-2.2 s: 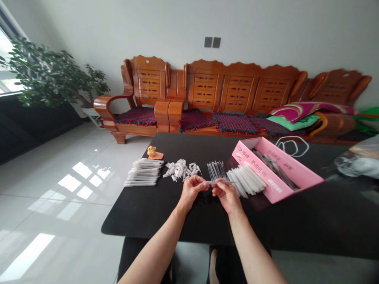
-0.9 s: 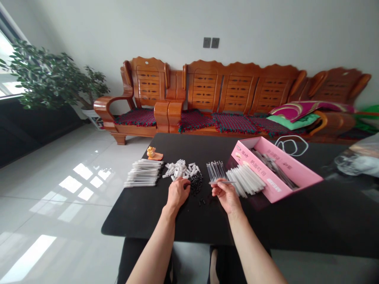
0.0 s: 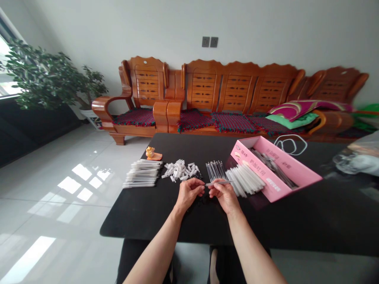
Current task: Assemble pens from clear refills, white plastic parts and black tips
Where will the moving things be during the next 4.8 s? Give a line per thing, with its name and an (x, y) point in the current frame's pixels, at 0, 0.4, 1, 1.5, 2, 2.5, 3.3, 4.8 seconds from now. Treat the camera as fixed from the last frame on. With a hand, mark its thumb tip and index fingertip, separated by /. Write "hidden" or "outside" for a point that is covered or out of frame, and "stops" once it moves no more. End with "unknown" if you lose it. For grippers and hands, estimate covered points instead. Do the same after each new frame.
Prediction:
small black pen tip: (198, 184) (205, 186) (205, 186) hidden hidden hidden hidden (207, 187)

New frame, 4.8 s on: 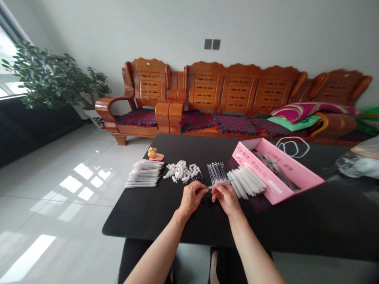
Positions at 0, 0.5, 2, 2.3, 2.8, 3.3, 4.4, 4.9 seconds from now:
translucent white pen barrel: (220, 185) (219, 185) (219, 184) (219, 185) (219, 184) (219, 184) (215, 187) (204, 186)
small black pen tip: (208, 189) (210, 191) (212, 196) (213, 197) (212, 196) (212, 196) hidden hidden
white plastic pen cap: hidden hidden hidden hidden hidden (172, 174) (182, 175) (190, 179)
left hand: (208, 189)/(208, 191) (168, 171)/(169, 169) (167, 175)/(168, 172) (163, 176)/(165, 171) (168, 178)/(168, 171) (172, 177)/(174, 173) (183, 175)/(184, 173) (192, 178)/(193, 179)
right hand: (216, 184)/(216, 187) (217, 186)/(217, 186) (217, 185)/(217, 189) (217, 184)/(217, 189) (217, 184)/(217, 189) (217, 184)/(217, 189) (215, 187)/(211, 179) (211, 191)/(207, 187)

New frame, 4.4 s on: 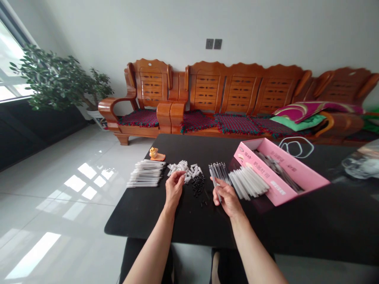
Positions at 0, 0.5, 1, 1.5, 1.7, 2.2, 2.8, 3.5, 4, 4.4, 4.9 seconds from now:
translucent white pen barrel: (216, 188) (205, 186) (204, 186) (205, 185) (206, 186) (206, 183) (144, 167) hidden hidden hidden hidden
translucent white pen barrel: hidden hidden hidden hidden hidden hidden hidden hidden hidden (241, 180) (232, 187)
white plastic pen cap: (183, 175) (191, 180) (194, 182) (198, 181) (200, 181) (200, 177) hidden hidden hidden hidden hidden
left hand: (184, 175)/(186, 173) (193, 179)/(194, 179) (196, 180)/(198, 179) (199, 179)/(202, 177) (201, 180)/(204, 177) (202, 177)/(205, 173) (137, 165)/(136, 164) (170, 171)/(171, 168) (173, 173)/(176, 170) (173, 173)/(176, 170) (180, 174)/(182, 172)
right hand: (216, 187)/(212, 180) (213, 191)/(208, 188) (212, 191)/(207, 189) (214, 189)/(210, 190) (216, 189)/(211, 189) (217, 186)/(211, 186) (219, 185)/(211, 184) (219, 186)/(212, 186) (240, 188)/(242, 190) (238, 186)/(240, 190) (232, 188)/(231, 192)

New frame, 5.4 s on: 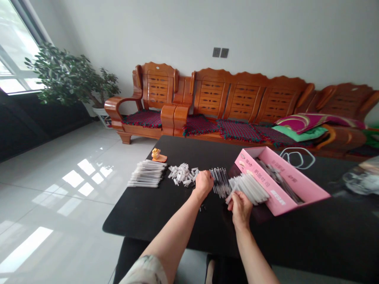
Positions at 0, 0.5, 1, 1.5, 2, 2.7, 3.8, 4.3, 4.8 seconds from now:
translucent white pen barrel: (233, 192) (233, 193) (232, 193) (233, 190) (227, 187) (222, 189) (227, 189) (226, 189) (222, 189)
clear pen refill: hidden hidden (214, 179) (200, 173) (201, 184) (211, 190) hidden hidden hidden
small black pen tip: hidden hidden hidden hidden hidden hidden (209, 208) (207, 198) (203, 188)
left hand: (212, 178)/(212, 179) (213, 179)/(211, 177) (211, 177)/(210, 176) (196, 179)/(197, 179) (200, 186)/(202, 187) (207, 190)/(211, 190) (210, 213)/(211, 210) (207, 200)/(206, 205) (204, 187)/(204, 185)
right hand: (233, 193)/(230, 197) (233, 193)/(230, 196) (231, 193)/(230, 195) (230, 191)/(231, 189) (230, 188)/(229, 186) (222, 189)/(222, 188) (230, 190)/(230, 187) (228, 190)/(228, 186) (221, 189)/(221, 187)

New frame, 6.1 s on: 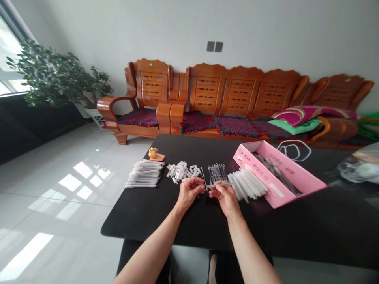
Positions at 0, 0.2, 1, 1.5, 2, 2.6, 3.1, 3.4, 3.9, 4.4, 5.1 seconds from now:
left hand: (205, 186)/(204, 183) (206, 186)/(204, 183) (207, 186)/(205, 187) (207, 188)/(205, 185) (206, 186)/(204, 181) (205, 186)/(204, 192) (205, 187)/(204, 190) (204, 185)/(204, 190) (204, 186)/(203, 191) (192, 178)/(195, 178) (183, 181)/(185, 179)

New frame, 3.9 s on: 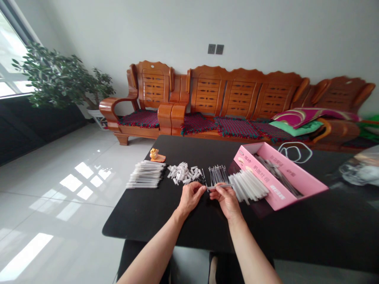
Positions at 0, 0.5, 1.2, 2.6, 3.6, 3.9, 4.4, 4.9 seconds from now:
translucent white pen barrel: (220, 187) (221, 187) (214, 184) (203, 187) (202, 187) (202, 187) (203, 186) (155, 167)
white plastic pen cap: hidden hidden (180, 177) (193, 182) (194, 182) (196, 183) (198, 182) hidden
left hand: (205, 187)/(204, 192) (193, 179)/(196, 179) (184, 182)/(186, 180) (196, 181)/(197, 182) (196, 178)/(199, 183) (198, 179)/(200, 185) (200, 179)/(203, 183) (153, 165)/(155, 166)
right hand: (217, 187)/(217, 185) (220, 187)/(220, 187) (218, 189)/(213, 185) (213, 190)/(210, 190) (209, 191)/(205, 192) (210, 190)/(206, 193) (212, 189)/(208, 191) (216, 187)/(209, 188)

